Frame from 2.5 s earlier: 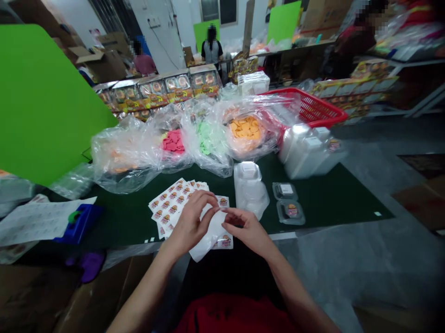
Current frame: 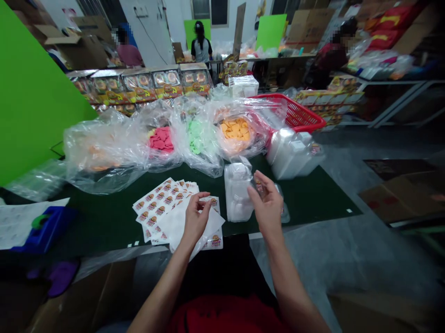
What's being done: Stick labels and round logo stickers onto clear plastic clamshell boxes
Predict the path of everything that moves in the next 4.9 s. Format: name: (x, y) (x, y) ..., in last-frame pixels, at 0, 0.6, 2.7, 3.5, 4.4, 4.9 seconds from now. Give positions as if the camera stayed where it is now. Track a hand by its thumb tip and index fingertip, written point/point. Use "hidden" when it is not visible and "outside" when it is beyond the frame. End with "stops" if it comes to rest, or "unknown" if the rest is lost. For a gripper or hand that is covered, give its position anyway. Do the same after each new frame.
clear plastic clamshell box: (256, 182) (276, 199) hidden (276, 202) stops
sheet of round logo stickers: hidden hidden (185, 227) (195, 219) stops
round burger logo sticker: (261, 190) hidden hidden (279, 208) stops
round burger logo sticker: hidden hidden (208, 245) (215, 234) (196, 224) (219, 241)
round burger logo sticker: hidden hidden (199, 246) hidden (200, 237) hidden
round burger logo sticker: hidden hidden (168, 248) (177, 240) (176, 243) (176, 245)
left hand: (210, 201)/(208, 195) (191, 213)/(187, 207) (95, 267)/(91, 268) (212, 245)/(218, 245) (192, 229)/(193, 232) (213, 247)/(216, 243)
right hand: (252, 187)/(259, 171) (271, 209)/(273, 199) (207, 251)/(214, 247) (217, 244)/(218, 249) (217, 239)/(218, 248) (220, 241)/(219, 244)

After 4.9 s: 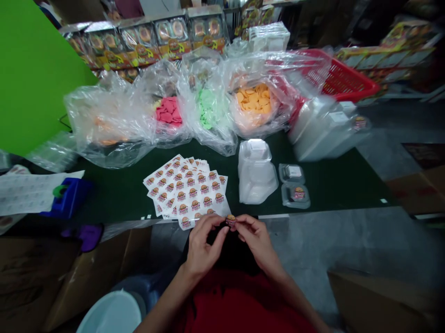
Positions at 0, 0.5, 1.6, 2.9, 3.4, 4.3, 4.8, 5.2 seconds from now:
clear plastic clamshell box: (259, 164) (259, 164) (259, 164) (252, 161) (274, 162) (295, 181) stops
round burger logo sticker: (231, 222) (239, 195) (262, 165) (254, 167) (277, 168) (300, 189) stops
left hand: (225, 228)/(228, 224) (236, 192)/(237, 197) (274, 158)/(263, 150) (243, 158)/(240, 151) (226, 179)/(226, 175) (204, 190)/(206, 186) (206, 212)/(214, 206) (213, 224)/(215, 223)
right hand: (232, 222)/(231, 225) (255, 216)/(247, 206) (286, 203)/(276, 200) (250, 175)/(263, 155) (266, 171)/(270, 155) (289, 195)/(295, 184) (225, 221)/(223, 222) (217, 222)/(214, 226)

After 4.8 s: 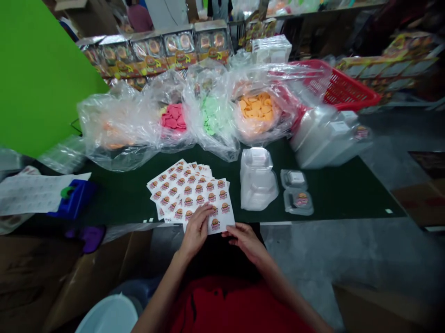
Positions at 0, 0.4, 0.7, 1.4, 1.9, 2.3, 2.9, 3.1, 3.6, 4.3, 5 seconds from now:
sheet of round logo stickers: (208, 206) (209, 203) (208, 201) (207, 202) (208, 202) (205, 198) (201, 199) stops
round burger logo sticker: (215, 224) (214, 221) (213, 220) (212, 220) (212, 219) (198, 217) (217, 225) (221, 227) (265, 175) stops
left hand: (207, 217)/(216, 211) (214, 229)/(216, 228) (211, 227)/(213, 232) (212, 227)/(217, 228) (210, 226)/(212, 228) (193, 212)/(193, 213) (214, 225)/(215, 219) (220, 222)/(221, 222) (265, 168)/(261, 172) (266, 169)/(268, 154) (248, 166)/(243, 146)
right hand: (226, 226)/(224, 227) (218, 227)/(215, 231) (213, 229)/(213, 238) (213, 226)/(212, 234) (213, 226)/(211, 233) (217, 223)/(215, 233) (225, 231)/(221, 227) (227, 232)/(222, 230) (259, 225)/(249, 216) (273, 212)/(263, 205) (252, 184)/(261, 170)

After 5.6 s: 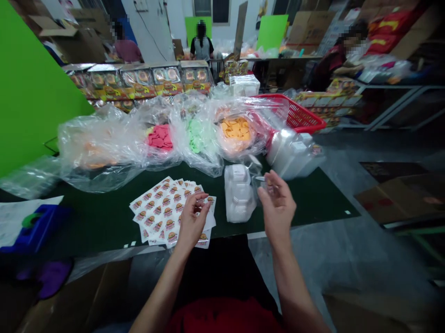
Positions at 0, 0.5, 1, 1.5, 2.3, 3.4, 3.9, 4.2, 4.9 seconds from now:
clear plastic clamshell box: (261, 178) (273, 198) stops
sheet of round logo stickers: (186, 218) (191, 211) (193, 217) (191, 223) stops
round burger logo sticker: (260, 191) (277, 207) stops
round burger logo sticker: hidden hidden (188, 236) (186, 243) (165, 234) (210, 247) (246, 184) (247, 188) (248, 189)
left hand: (208, 202)/(206, 197) (200, 211)/(197, 208) (178, 235)/(185, 223) (187, 249)/(191, 248) (161, 238)/(163, 240) (208, 239)/(209, 242) (244, 183)/(245, 180) (247, 184)/(246, 171) (243, 186)/(243, 178)
right hand: (263, 189)/(274, 172) (273, 205)/(273, 197) (202, 263)/(197, 262) (192, 249)/(192, 255) (187, 254)/(186, 260) (210, 242)/(203, 222) (236, 235)/(225, 225) (254, 228)/(244, 221) (250, 199)/(240, 193)

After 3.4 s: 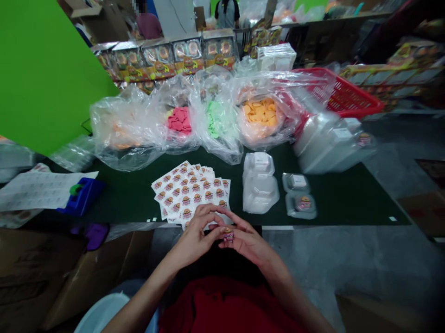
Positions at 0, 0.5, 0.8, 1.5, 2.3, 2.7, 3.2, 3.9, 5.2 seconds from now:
clear plastic clamshell box: (261, 175) (261, 175) (261, 175) (261, 175) (266, 175) (299, 170) (296, 191) (300, 194) (300, 194)
round burger logo sticker: (227, 235) (266, 175) (266, 179) (267, 180) (271, 182) (307, 182) (300, 201) (305, 202) (305, 202)
round burger logo sticker: (189, 226) (189, 226) (189, 226) (189, 226) (189, 226) (189, 226) hidden hidden (204, 233)
left hand: (224, 227)/(226, 229) (270, 173)/(272, 170) (274, 174)/(272, 159) (267, 176)/(267, 167) (240, 191)/(238, 186) (237, 192)/(235, 187) (216, 196)/(214, 194) (186, 231)/(190, 227) (199, 246)/(202, 241)
right hand: (227, 229)/(219, 209) (255, 227)/(243, 215) (277, 223)/(265, 213) (275, 191)/(264, 183) (256, 189)/(278, 163) (311, 187)/(316, 169) (293, 203)/(301, 190) (191, 239)/(191, 238) (203, 236)/(197, 234)

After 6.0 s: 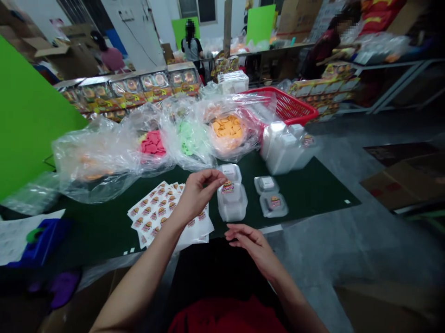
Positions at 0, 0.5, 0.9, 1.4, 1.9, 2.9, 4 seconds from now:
clear plastic clamshell box: (231, 184) (231, 184) (231, 184) (231, 184) (234, 183) (267, 193) (268, 194)
round burger logo sticker: (227, 187) (232, 188) (232, 189) (231, 190) (237, 187) (271, 201) (272, 201)
round burger logo sticker: (202, 216) (202, 216) hidden hidden hidden (200, 215) (206, 231)
left hand: (227, 180)/(225, 184) (235, 181)/(231, 185) (234, 184)/(230, 186) (225, 184)/(215, 169) (208, 199)/(213, 192) (188, 213)/(188, 209) (200, 237)/(206, 234)
right hand: (235, 233)/(228, 227) (241, 227)/(233, 223) (252, 214)/(242, 207) (237, 203)/(231, 195) (227, 200)/(236, 175) (264, 206)/(270, 192) (204, 243)/(201, 246)

